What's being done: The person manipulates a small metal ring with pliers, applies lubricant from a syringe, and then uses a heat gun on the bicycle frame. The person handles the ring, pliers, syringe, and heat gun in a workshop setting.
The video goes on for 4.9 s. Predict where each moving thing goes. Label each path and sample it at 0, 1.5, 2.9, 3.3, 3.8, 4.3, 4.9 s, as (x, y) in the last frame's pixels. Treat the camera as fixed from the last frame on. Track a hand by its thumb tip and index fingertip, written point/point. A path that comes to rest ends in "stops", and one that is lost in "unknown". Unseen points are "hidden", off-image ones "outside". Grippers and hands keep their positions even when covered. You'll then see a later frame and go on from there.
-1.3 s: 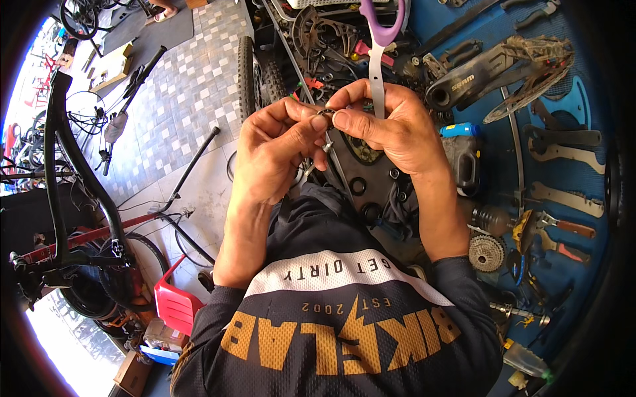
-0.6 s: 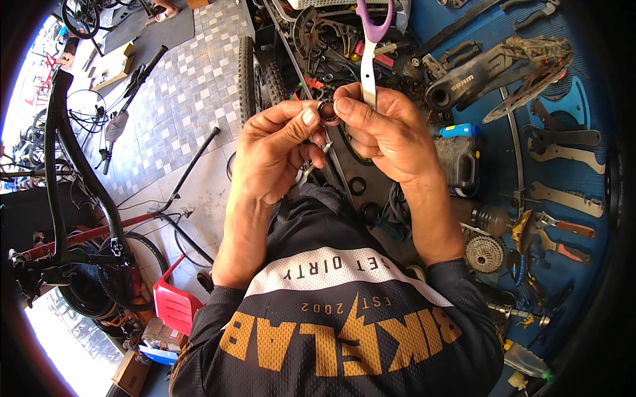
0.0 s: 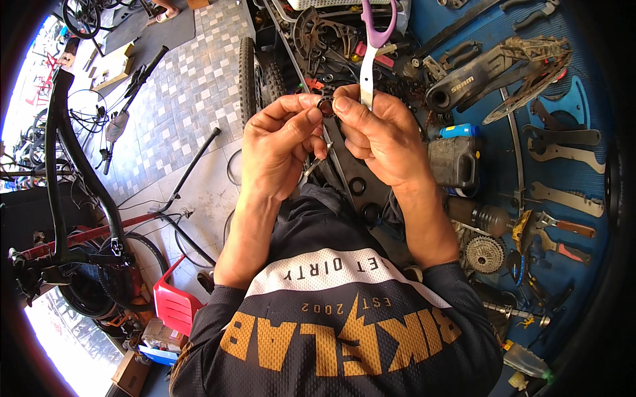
small metal bearing ring: (326, 106) (316, 144) (319, 149) (319, 135) (318, 136) (328, 147) (326, 145)
scissor blade with purple handle: (368, 64) (425, 193) (397, 214) (403, 208) (399, 207) (419, 171) (414, 179)
left hand: (308, 111)/(315, 100) (294, 158)/(314, 120) (297, 154)/(315, 122) (297, 143)/(314, 110) (297, 144)/(312, 110) (310, 155)/(315, 137) (313, 150)/(314, 142)
right hand: (341, 99)/(333, 105) (348, 167)/(363, 145) (329, 172)/(343, 168) (333, 165)/(347, 157) (329, 164)/(345, 153) (351, 131)/(342, 115) (334, 139)/(338, 133)

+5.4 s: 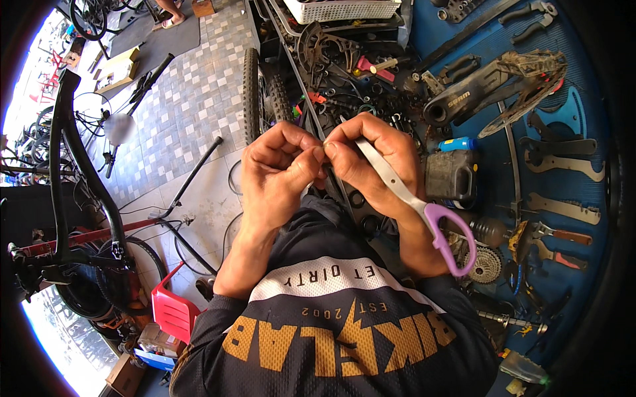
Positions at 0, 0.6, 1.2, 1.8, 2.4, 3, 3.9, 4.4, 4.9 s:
scissor blade with purple handle: (404, 194) (432, 183) (415, 190) (426, 187) (436, 187) (425, 191) (425, 188) (422, 191) (419, 194)
left hand: (316, 149)/(316, 145) (316, 155)/(312, 150) (323, 164)/(317, 158) (300, 144)/(308, 152) (303, 151)/(313, 154) (310, 161)/(315, 163) (312, 168)/(315, 165) (313, 163)/(316, 163) (316, 162)/(317, 164)
right hand: (332, 150)/(333, 146) (370, 123)/(350, 113) (341, 149)/(341, 152) (366, 139)/(347, 106) (366, 159)/(377, 144) (346, 165)/(365, 152) (346, 162)/(366, 154) (348, 164)/(366, 156) (344, 167)/(363, 157)

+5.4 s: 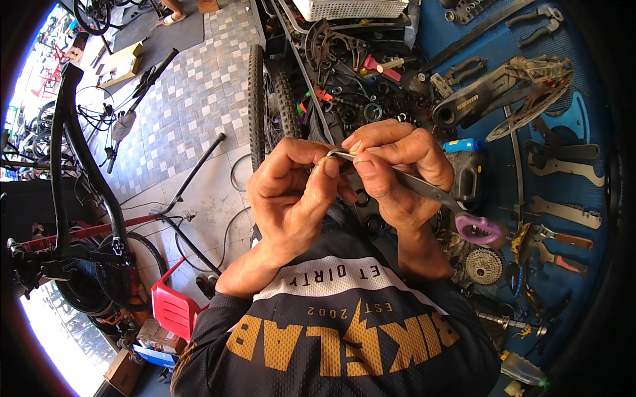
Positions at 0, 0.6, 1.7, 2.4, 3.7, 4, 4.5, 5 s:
small metal bearing ring: (338, 158) (335, 153) (330, 156) (331, 145) stops
scissor blade with purple handle: (435, 195) (435, 194) (431, 182) (429, 164) (399, 220) (398, 216) (413, 214) (424, 213)
left hand: (331, 163)/(330, 163) (324, 157)/(324, 158) (318, 159)/(325, 155) (321, 148)/(325, 148) (326, 145)/(320, 136) (325, 145)/(319, 137) (327, 153)/(316, 142) (320, 147)/(317, 138)
right hand: (361, 163)/(377, 158) (368, 161)/(388, 153) (364, 152)/(377, 149) (350, 143)/(340, 136) (335, 155)/(349, 141) (337, 151)/(346, 143) (339, 154)/(348, 141) (355, 141)/(348, 140)

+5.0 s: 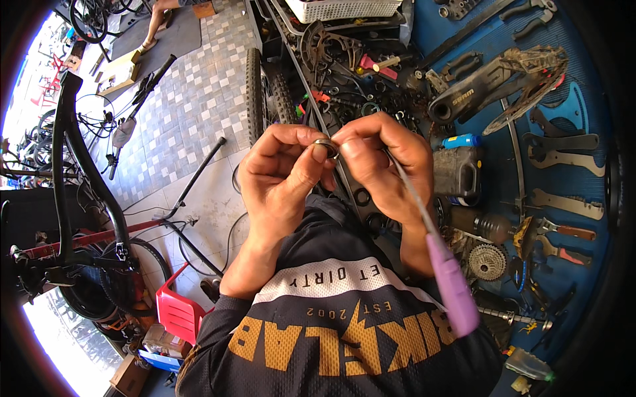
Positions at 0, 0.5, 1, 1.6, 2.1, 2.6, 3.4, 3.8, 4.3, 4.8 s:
small metal bearing ring: (326, 148) (327, 162) (335, 179) hidden hidden hidden hidden hidden (322, 159) (324, 154)
scissor blade with purple handle: (421, 208) (460, 175) (491, 165) (476, 148) (473, 151) (469, 142) (468, 142) (473, 138) (414, 108) (395, 113)
left hand: (316, 147)/(313, 138) (326, 168)/(320, 152) (324, 190)/(329, 189) (319, 189)/(328, 199) (321, 191)/(328, 200) (322, 192)/(325, 200) (321, 192)/(324, 199) (321, 193)/(325, 200) (312, 169)/(302, 152) (312, 163)/(305, 150)
right hand: (350, 140)/(344, 138) (416, 137)/(391, 140) (450, 181)/(407, 170) (421, 184)/(398, 167) (375, 186)/(371, 168) (362, 196)/(362, 173) (382, 186)/(368, 170) (411, 170)/(394, 161) (345, 162)/(338, 143) (335, 160)/(331, 144)

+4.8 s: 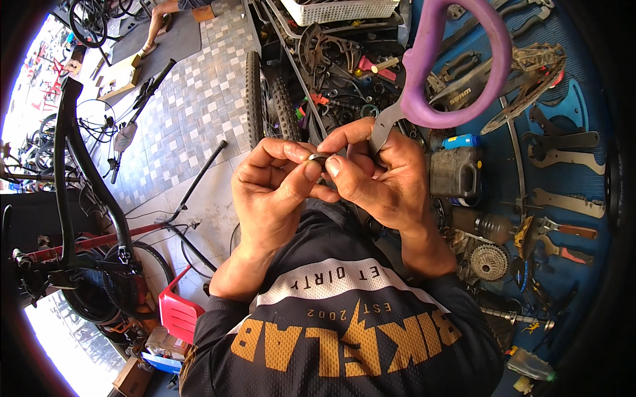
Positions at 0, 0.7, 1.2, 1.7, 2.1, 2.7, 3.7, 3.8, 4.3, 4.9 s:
small metal bearing ring: (320, 158) (323, 152) (319, 145) (323, 136) (323, 136) (325, 135) (320, 145) (322, 145) (325, 137) (324, 162)
scissor blade with purple handle: (391, 115) (374, 118) (374, 128) (378, 126) (377, 113) (383, 126) (397, 103) (384, 107) (380, 103) (461, 135)
left hand: (308, 167)/(301, 154) (317, 162)/(306, 151) (316, 149)/(309, 142) (315, 142)/(316, 130) (313, 139)/(313, 130) (318, 143)/(317, 128) (312, 143)/(312, 133) (311, 142)/(312, 133) (316, 141)/(314, 132) (320, 168)/(311, 154)
right hand: (331, 163)/(327, 148) (330, 156)/(329, 143) (330, 149)/(329, 136) (338, 139)/(333, 125) (337, 138)/(332, 125) (338, 141)/(340, 129) (350, 137)/(346, 127) (341, 144)/(337, 133) (339, 137)/(340, 131) (437, 131)/(375, 114)

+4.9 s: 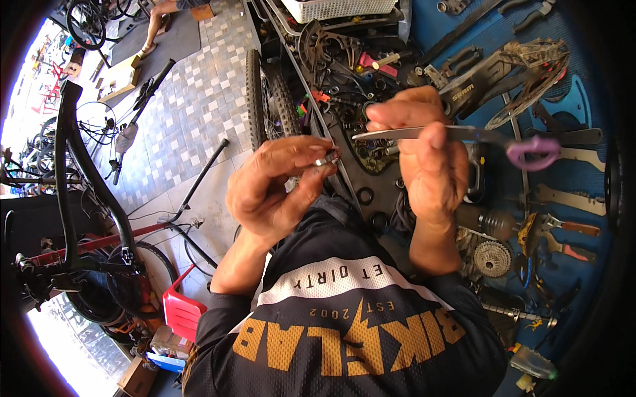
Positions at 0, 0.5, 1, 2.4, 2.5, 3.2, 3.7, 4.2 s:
small metal bearing ring: (325, 161) (335, 204) (332, 204) (328, 204) (329, 205) (330, 209) hidden hidden
scissor blade with purple handle: (465, 133) (469, 153) (467, 160) (464, 188) (464, 188) (462, 175) (463, 172) (464, 187)
thin metal axle bolt: (333, 154) (332, 163) (328, 162) stops
left hand: (322, 167)/(312, 153) (324, 213)/(326, 210) (313, 214)/(318, 220) (312, 216)/(310, 217) (312, 215)/(310, 220) (314, 214)/(312, 222) (312, 218)/(311, 224) (316, 220)/(318, 221)
right hand: (440, 129)/(377, 111) (411, 179)/(405, 160) (401, 183)/(401, 162) (365, 199)/(362, 185) (365, 201)/(362, 186) (361, 216)/(368, 196) (370, 214)/(375, 192) (367, 227)/(370, 204)

